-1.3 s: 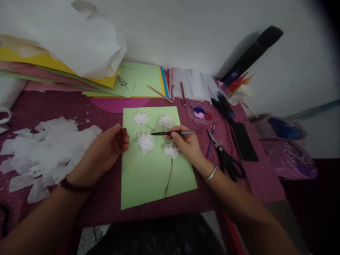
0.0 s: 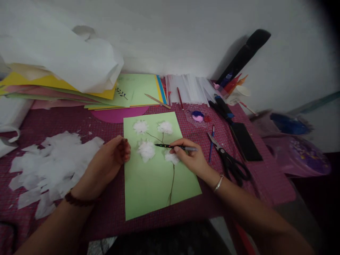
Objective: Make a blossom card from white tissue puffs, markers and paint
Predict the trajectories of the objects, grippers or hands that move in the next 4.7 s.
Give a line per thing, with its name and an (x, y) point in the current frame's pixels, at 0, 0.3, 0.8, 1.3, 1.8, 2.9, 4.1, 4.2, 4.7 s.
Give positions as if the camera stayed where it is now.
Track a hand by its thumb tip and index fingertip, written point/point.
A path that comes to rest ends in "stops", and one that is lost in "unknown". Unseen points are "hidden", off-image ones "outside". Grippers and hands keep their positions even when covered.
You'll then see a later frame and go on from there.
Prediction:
thin black brush pen with grey end: (175, 147) (175, 147) (173, 147) (178, 148) (189, 149) (169, 128) (184, 113) (195, 110) (189, 136)
left hand: (125, 137)/(126, 144) (125, 137)/(127, 143) (123, 138)/(126, 144) (123, 138)/(126, 143) (122, 138)/(126, 143) (125, 139)/(129, 147) (130, 147)/(127, 142) (128, 147)/(122, 144) (131, 145)/(131, 142)
right hand: (174, 148)/(171, 147) (173, 148)/(169, 147) (171, 148)/(167, 148) (176, 149)/(173, 150) (187, 148)/(183, 151) (172, 127)/(170, 127) (189, 115)/(189, 113) (201, 111)/(201, 109) (194, 132)/(194, 134)

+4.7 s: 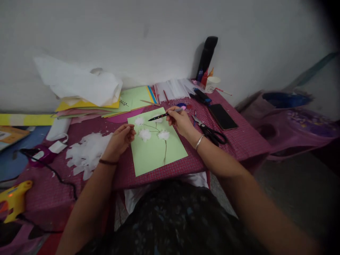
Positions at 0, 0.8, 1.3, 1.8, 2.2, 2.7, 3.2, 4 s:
thin black brush pen with grey end: (166, 114) (155, 129) (172, 110) (158, 126) (156, 128) (154, 130) (155, 128) (155, 135)
left hand: (133, 128)/(133, 128) (127, 129)/(128, 136) (132, 135)/(130, 132) (139, 137)/(139, 134) (142, 139)/(142, 138) (140, 135)/(139, 145) (134, 133)/(136, 135) (152, 146)/(152, 149)
right hand: (168, 110)/(169, 113) (159, 127)/(155, 126) (177, 104)/(174, 108) (161, 121)/(158, 123) (157, 126)/(155, 127) (156, 130)/(153, 128) (159, 123)/(157, 125) (153, 131)/(155, 133)

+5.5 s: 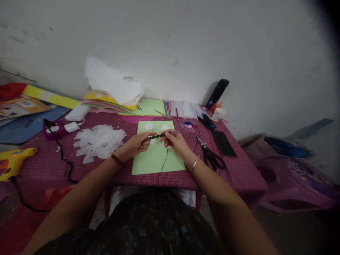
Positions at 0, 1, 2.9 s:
thin black brush pen with grey end: (162, 135) (160, 136) (167, 109)
left hand: (151, 135)/(156, 135) (152, 134)/(153, 135) (141, 132)/(133, 137)
right hand: (164, 133)/(162, 134) (160, 134)/(160, 135) (208, 147)/(208, 144)

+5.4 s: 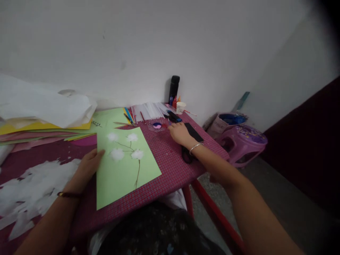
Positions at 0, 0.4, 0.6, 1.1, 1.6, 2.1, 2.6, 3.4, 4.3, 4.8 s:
thick black dual-tip marker: (170, 118) (170, 118) (170, 118) (169, 119) (135, 138) (136, 177) (111, 179) (126, 186) (123, 187) (132, 193)
small blue marker cap: hidden hidden hidden hidden (154, 132) (153, 167) (159, 161) (150, 158) (138, 169) (139, 168)
black marker cap: hidden hidden hidden (166, 117) (120, 142) hidden hidden hidden hidden hidden
right hand: (170, 129)/(169, 130) (173, 136)/(169, 135) (175, 128)/(173, 128) (175, 123)/(177, 121) (148, 133)/(148, 133) (134, 174)/(128, 180) (148, 159)/(143, 165) (143, 164)/(143, 169) (136, 172)/(123, 172) (132, 170)/(121, 180)

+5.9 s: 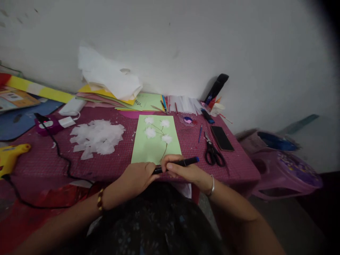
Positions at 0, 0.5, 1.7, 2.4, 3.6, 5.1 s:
thick black dual-tip marker: (174, 165) (179, 181) (202, 136) (202, 113) (219, 102) (196, 114)
small blue marker cap: (195, 160) (209, 178) (218, 139) (215, 112) (235, 100) (207, 114)
black marker cap: hidden (155, 184) (130, 150) (141, 138) (148, 141) (142, 147)
left hand: (158, 175)/(153, 174) (158, 190)/(147, 188) (138, 146)/(137, 151) (149, 136)/(145, 142) (154, 141)/(148, 145) (150, 144)/(148, 148)
right hand: (164, 165)/(164, 172) (180, 180)/(181, 190) (196, 134)/(195, 132) (198, 109)/(198, 112) (215, 99)/(215, 102) (195, 114)/(196, 114)

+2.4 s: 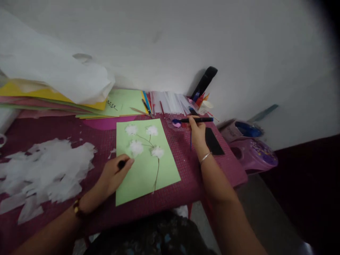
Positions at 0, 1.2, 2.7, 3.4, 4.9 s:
thick black dual-tip marker: (195, 120) (217, 111) (187, 118) (184, 118) (158, 128)
small blue marker cap: (210, 120) (238, 111) (198, 118) (198, 118) (171, 126)
black marker cap: (122, 164) (132, 163) (125, 172) (131, 169) (132, 169)
left hand: (133, 160)/(128, 168) (140, 161)/(134, 166) (136, 166)/(133, 171) (137, 163)/(133, 169) (137, 162)/(134, 169)
right hand: (190, 116)/(190, 117) (213, 107)/(212, 110) (185, 118)/(186, 117) (187, 115)/(185, 116) (156, 129)/(155, 127)

